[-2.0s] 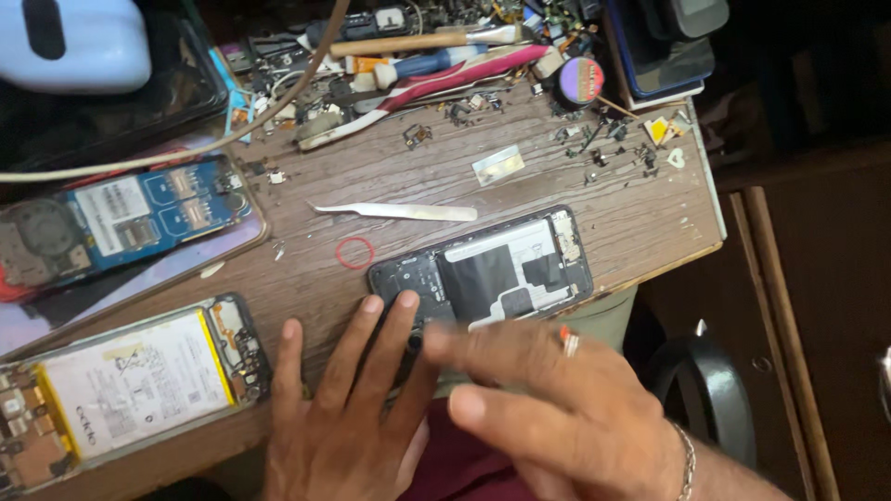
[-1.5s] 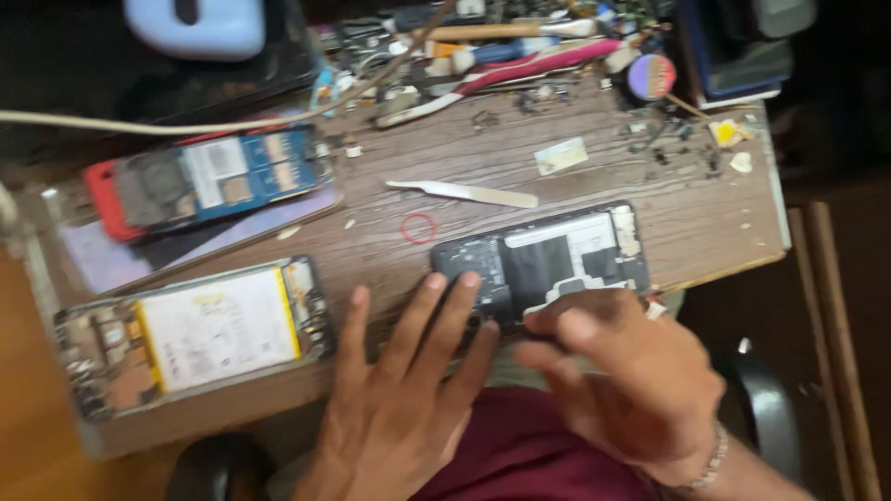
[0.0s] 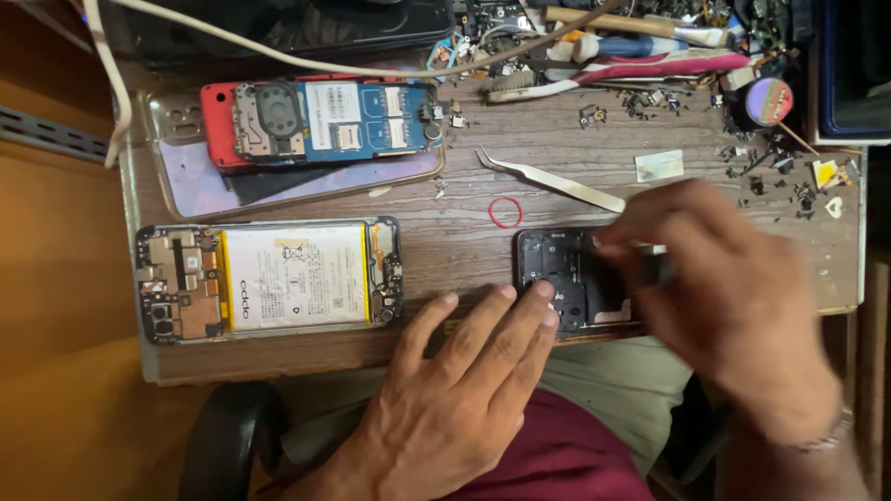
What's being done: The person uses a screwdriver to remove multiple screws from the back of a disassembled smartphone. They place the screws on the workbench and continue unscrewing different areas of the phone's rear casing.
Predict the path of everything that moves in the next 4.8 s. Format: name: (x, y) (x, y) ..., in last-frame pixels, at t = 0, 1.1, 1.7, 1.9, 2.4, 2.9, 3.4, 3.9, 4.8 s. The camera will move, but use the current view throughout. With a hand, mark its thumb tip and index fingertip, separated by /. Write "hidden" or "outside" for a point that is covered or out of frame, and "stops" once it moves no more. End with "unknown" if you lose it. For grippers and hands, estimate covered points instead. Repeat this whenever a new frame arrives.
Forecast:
black precision screwdriver: (643, 271) (609, 229) (691, 249) (683, 258) (666, 258) (666, 259) (659, 256) (645, 243) (614, 225)
left hand: (527, 378)/(544, 317) (523, 379)/(538, 315) (536, 361)/(527, 257) (548, 364)/(490, 219) (545, 352)/(493, 218) (543, 356)/(491, 215) (545, 361)/(494, 212) (547, 360)/(481, 213) (524, 347)/(494, 246)
right hand: (631, 256)/(627, 239) (580, 235)/(578, 196) (727, 247)/(877, 201) (697, 268)/(807, 226) (678, 263)/(767, 226) (677, 269)/(758, 234) (671, 266)/(750, 233) (645, 240)/(737, 195) (620, 217)/(665, 129)

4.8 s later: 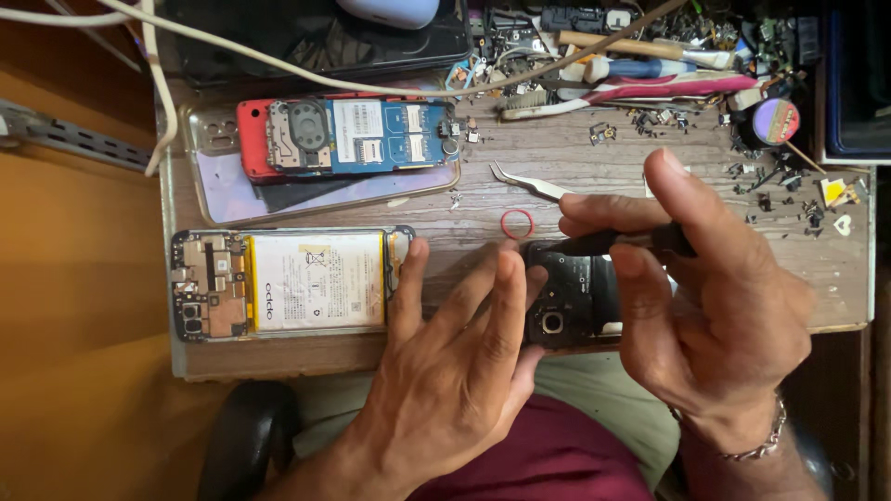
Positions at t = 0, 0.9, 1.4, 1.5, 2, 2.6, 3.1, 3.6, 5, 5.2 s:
black precision screwdriver: (620, 241) hidden hidden hidden hidden (798, 263) (871, 226) (819, 230) (562, 345) (556, 344)
left hand: (533, 355)/(506, 257) (520, 262)/(511, 200) unknown
right hand: (626, 233)/(668, 153) (544, 238)/(546, 163) unknown

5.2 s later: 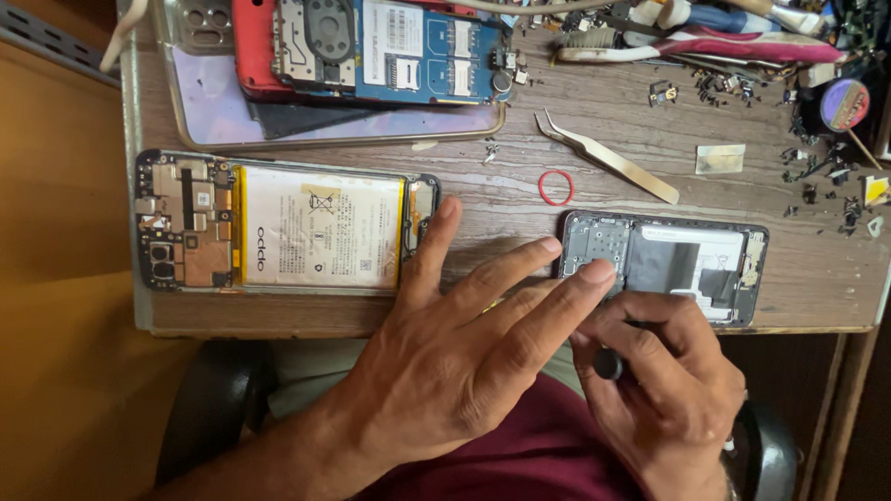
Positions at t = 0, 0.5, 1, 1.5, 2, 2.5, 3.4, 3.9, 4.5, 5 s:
black precision screwdriver: (603, 354) (612, 361) (817, 343) (713, 329) (705, 326) (701, 333) (701, 359) (684, 365) (676, 373) (659, 401)
left hand: (556, 334)/(588, 280) (559, 341)/(592, 284) (556, 353)/(572, 339) (553, 354)/(567, 332) (552, 353)/(565, 333) (550, 352)/(562, 333) (550, 353)/(561, 332) (546, 357)/(557, 336) (549, 366)/(561, 340) (545, 371)/(555, 339)
right hand: (582, 335)/(592, 315) (596, 342)/(598, 316) (788, 338)/outside (692, 326)/(831, 313) (695, 318)/(824, 302) (682, 329)/(807, 314) (681, 359)/(821, 334) (643, 374)/(794, 328) (620, 365)/(778, 374) (646, 390)/(746, 337)

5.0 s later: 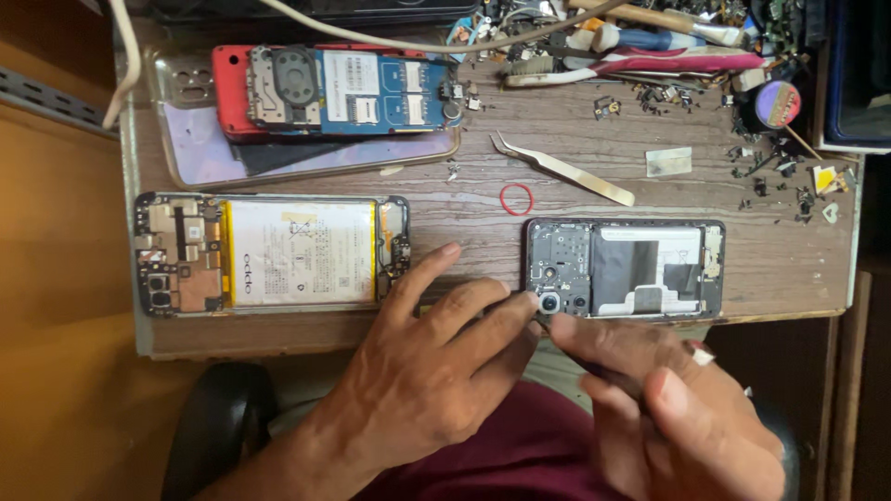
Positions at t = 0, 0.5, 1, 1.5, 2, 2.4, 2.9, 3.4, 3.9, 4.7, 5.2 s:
black precision screwdriver: (620, 381) (623, 367) (619, 379) outside (841, 208) (823, 203) (690, 294) (577, 317) (808, 280) (717, 294) (741, 292)
left hand: (515, 363)/(523, 332) (519, 361)/(529, 332) (514, 367)/(533, 337) (522, 355)/(529, 331) (532, 365)/(538, 332) (529, 362)/(533, 329) (529, 361)/(531, 327) (517, 361)/(521, 330) (527, 368)/(537, 322) (556, 349)/(567, 294) (561, 347)/(570, 292)
right hand: (609, 373)/(687, 313) (642, 370)/(652, 295) (582, 405)/(657, 381) (885, 221)/outside (816, 207)/(848, 203) (803, 230)/(807, 217) (692, 270)/(682, 271) (590, 301)/(561, 278) (763, 278)/(785, 257) (697, 289)/(826, 261) (684, 295)/(828, 233)

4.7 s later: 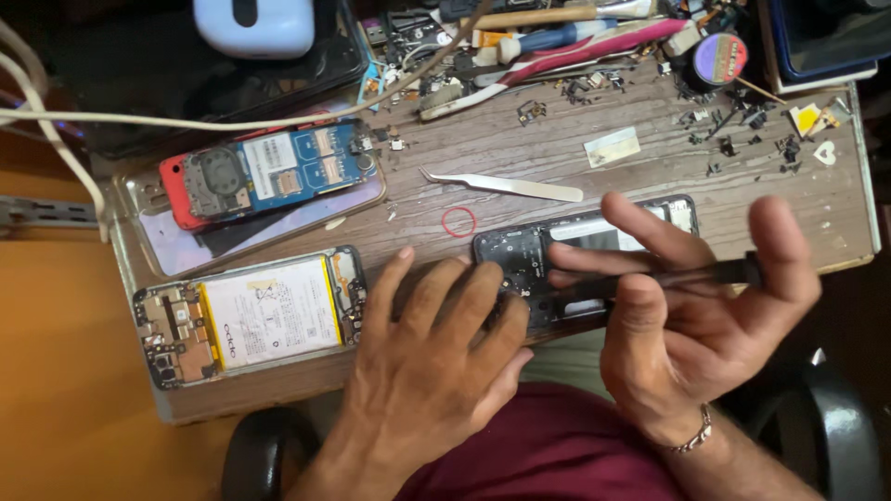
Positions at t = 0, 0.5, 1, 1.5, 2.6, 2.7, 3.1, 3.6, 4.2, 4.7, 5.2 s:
black precision screwdriver: (654, 280) (658, 279) (649, 285) (628, 299) (552, 309) (559, 297) (565, 308) (560, 309) (544, 313) (711, 384) (843, 190)
left hand: (523, 358)/(516, 303) (526, 355)/(518, 300) (519, 354)/(510, 301) (512, 356)/(505, 297) (485, 371)/(472, 330) (483, 375)/(472, 335) (480, 383)/(469, 342) (480, 383)/(473, 341) (476, 382)/(476, 337) (481, 369)/(482, 335) (482, 371)/(480, 340)
right hand: (634, 277)/(759, 224) (612, 288)/(724, 203) (605, 291)/(723, 226) (592, 306)/(694, 245) (546, 320)/(566, 236) (543, 320)/(563, 243) (551, 311)/(589, 235) (535, 314)/(578, 236) (534, 314)/(554, 250) (659, 310)/(734, 249) (805, 176)/(821, 156)

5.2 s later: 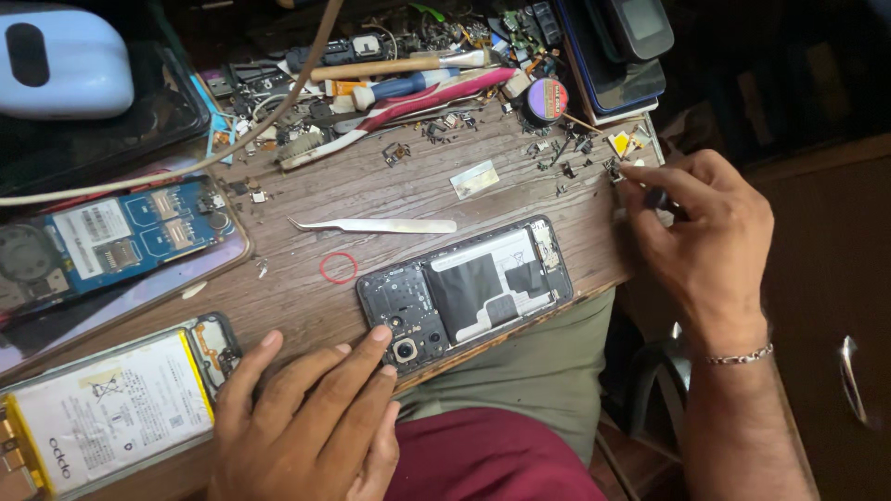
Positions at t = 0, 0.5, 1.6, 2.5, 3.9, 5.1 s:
black precision screwdriver: (651, 196) (666, 185) (645, 177) (436, 361) (481, 384) (486, 388)
left hand: (390, 407)/(383, 377) (390, 406)/(384, 374) (386, 409)/(380, 372) (360, 425)/(340, 402) (366, 412)/(350, 385) (388, 422)/(377, 381)
right hand: (626, 188)/(632, 171) (644, 175)/(655, 170) (637, 170)/(654, 175) (423, 334)/(413, 333) (459, 339)/(448, 339) (447, 345)/(460, 344)

